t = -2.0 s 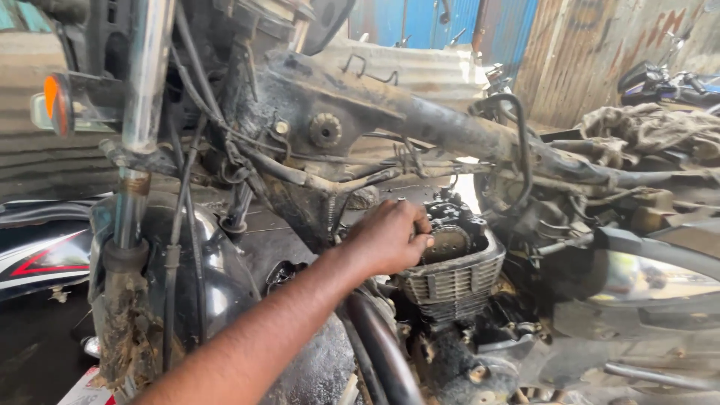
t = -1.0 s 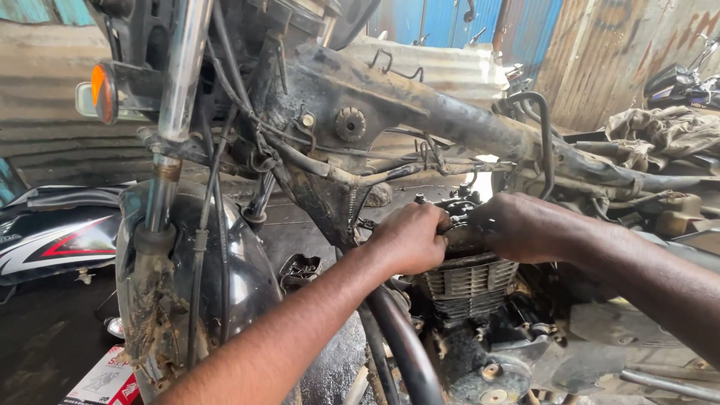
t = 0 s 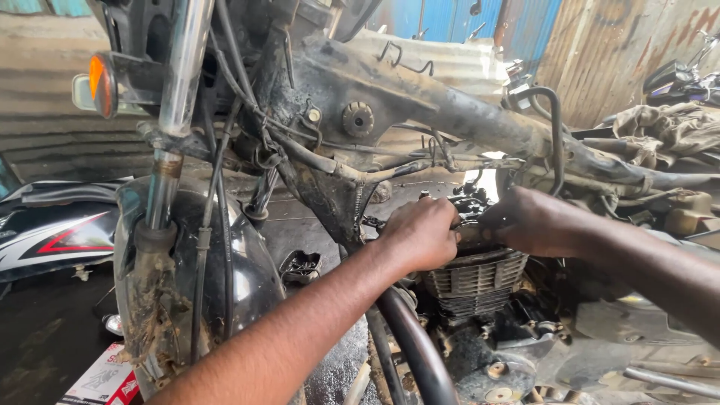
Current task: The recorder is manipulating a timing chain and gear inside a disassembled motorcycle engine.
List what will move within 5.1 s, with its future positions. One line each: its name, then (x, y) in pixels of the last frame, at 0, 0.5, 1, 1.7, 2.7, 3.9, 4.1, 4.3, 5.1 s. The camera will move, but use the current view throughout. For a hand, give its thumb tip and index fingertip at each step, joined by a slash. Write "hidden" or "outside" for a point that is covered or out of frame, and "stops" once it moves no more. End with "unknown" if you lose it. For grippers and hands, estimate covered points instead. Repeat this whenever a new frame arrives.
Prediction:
left hand: (456, 240)/(446, 235) (461, 237)/(451, 234) (459, 234)/(449, 234) (453, 237)/(450, 234) (435, 182)/(436, 186) (442, 236)/(437, 213) (443, 235)/(435, 209) (452, 197)/(442, 192) (438, 230)/(455, 220)
right hand: (499, 236)/(479, 227) (491, 234)/(482, 229) (486, 232)/(481, 228) (486, 233)/(478, 228) (547, 186)/(529, 173) (490, 223)/(478, 204) (482, 226)/(481, 208) (507, 206)/(497, 188) (494, 242)/(479, 227)

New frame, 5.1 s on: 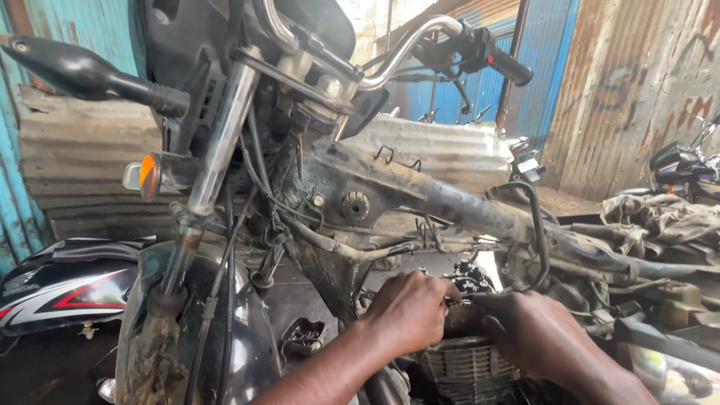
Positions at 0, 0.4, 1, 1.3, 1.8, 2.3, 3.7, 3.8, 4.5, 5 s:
left hand: (433, 311)/(448, 301) (428, 317)/(437, 304) (448, 317)/(450, 304) (453, 318)/(449, 309) (450, 315)/(450, 309) (454, 316)/(449, 308) (453, 322)/(457, 314) (455, 317)/(457, 306) (430, 324)/(443, 306) (444, 323)/(445, 306)

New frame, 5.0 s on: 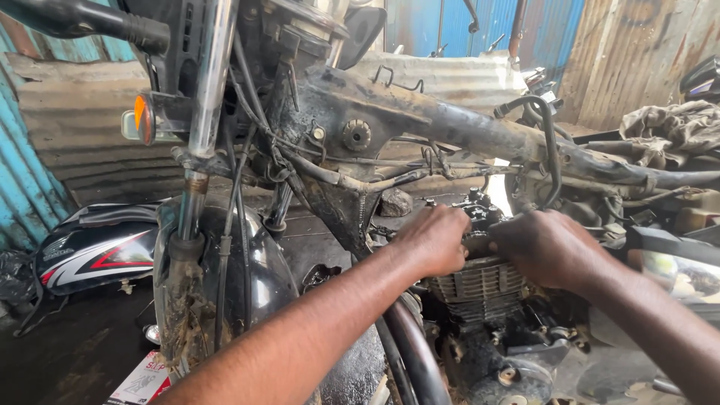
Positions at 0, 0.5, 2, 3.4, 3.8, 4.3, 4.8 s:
left hand: (457, 253)/(457, 238) (458, 259)/(460, 243) (469, 252)/(464, 237) (473, 240)/(466, 234) (476, 244)/(469, 235) (466, 246)/(473, 236) (455, 250)/(460, 245)
right hand: (494, 247)/(483, 236) (502, 248)/(492, 237) (516, 241)/(517, 241) (496, 250)/(494, 245) (493, 250)/(485, 241) (489, 245)/(488, 240) (510, 235)/(482, 230)

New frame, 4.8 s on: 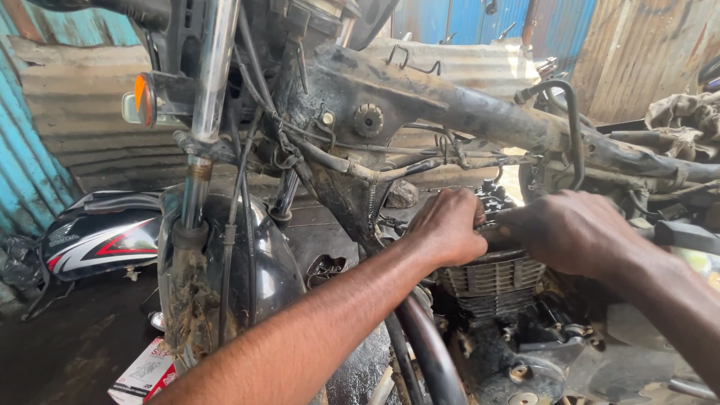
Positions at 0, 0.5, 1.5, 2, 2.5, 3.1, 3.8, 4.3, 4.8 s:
left hand: (464, 242)/(470, 237) (463, 242)/(471, 232) (468, 241)/(477, 236) (469, 243)/(478, 230) (474, 242)/(483, 230) (485, 234)/(487, 225) (484, 235)/(487, 224) (451, 237)/(466, 218) (456, 239)/(470, 222)
right hand: (523, 228)/(494, 222) (533, 245)/(507, 240) (511, 240)/(502, 230) (530, 247)/(500, 226) (539, 254)/(521, 239) (507, 245)/(495, 232) (516, 249)/(494, 235) (513, 241)/(496, 228) (507, 245)/(501, 232)

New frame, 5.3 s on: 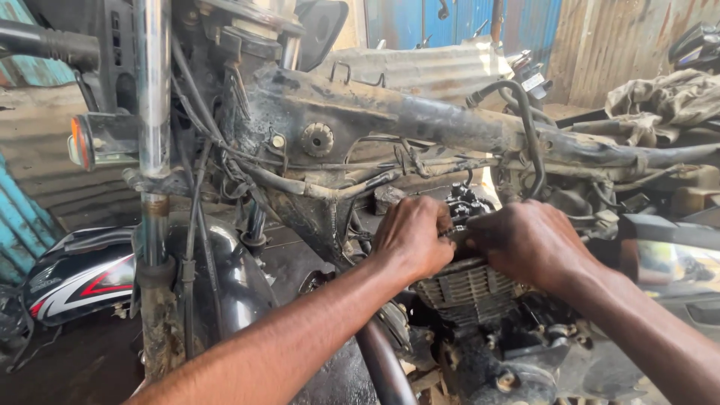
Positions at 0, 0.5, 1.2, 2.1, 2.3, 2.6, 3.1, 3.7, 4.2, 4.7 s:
left hand: (441, 246)/(444, 232) (444, 245)/(442, 231) (451, 244)/(448, 232) (449, 244)/(444, 232) (450, 244)/(446, 232) (450, 244)/(447, 232) (448, 248)/(447, 233) (446, 251)/(450, 237) (451, 247)/(454, 232) (456, 243)/(454, 233)
right hand: (472, 247)/(461, 233) (477, 234)/(468, 219) (479, 250)/(465, 234) (479, 250)/(469, 236) (488, 239)/(468, 228) (488, 251)/(470, 239) (496, 253)/(484, 247) (497, 249)/(494, 246) (490, 249)/(489, 242) (469, 246)/(475, 244)

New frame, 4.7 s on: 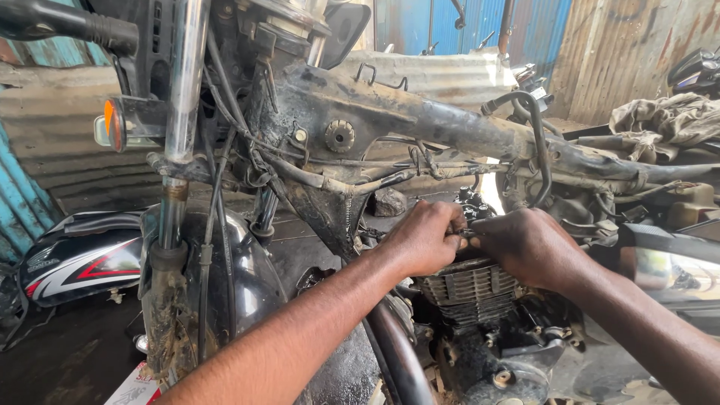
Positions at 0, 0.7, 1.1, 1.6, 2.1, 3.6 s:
left hand: (461, 243)/(458, 233) (436, 249)/(441, 238) (450, 247)/(448, 238) (463, 249)/(453, 235) (440, 253)/(437, 244) (457, 246)/(446, 241)
right hand: (474, 246)/(479, 244) (482, 238)/(477, 230) (481, 238)/(480, 231) (479, 250)/(463, 236) (479, 246)/(474, 240) (494, 251)/(469, 238)

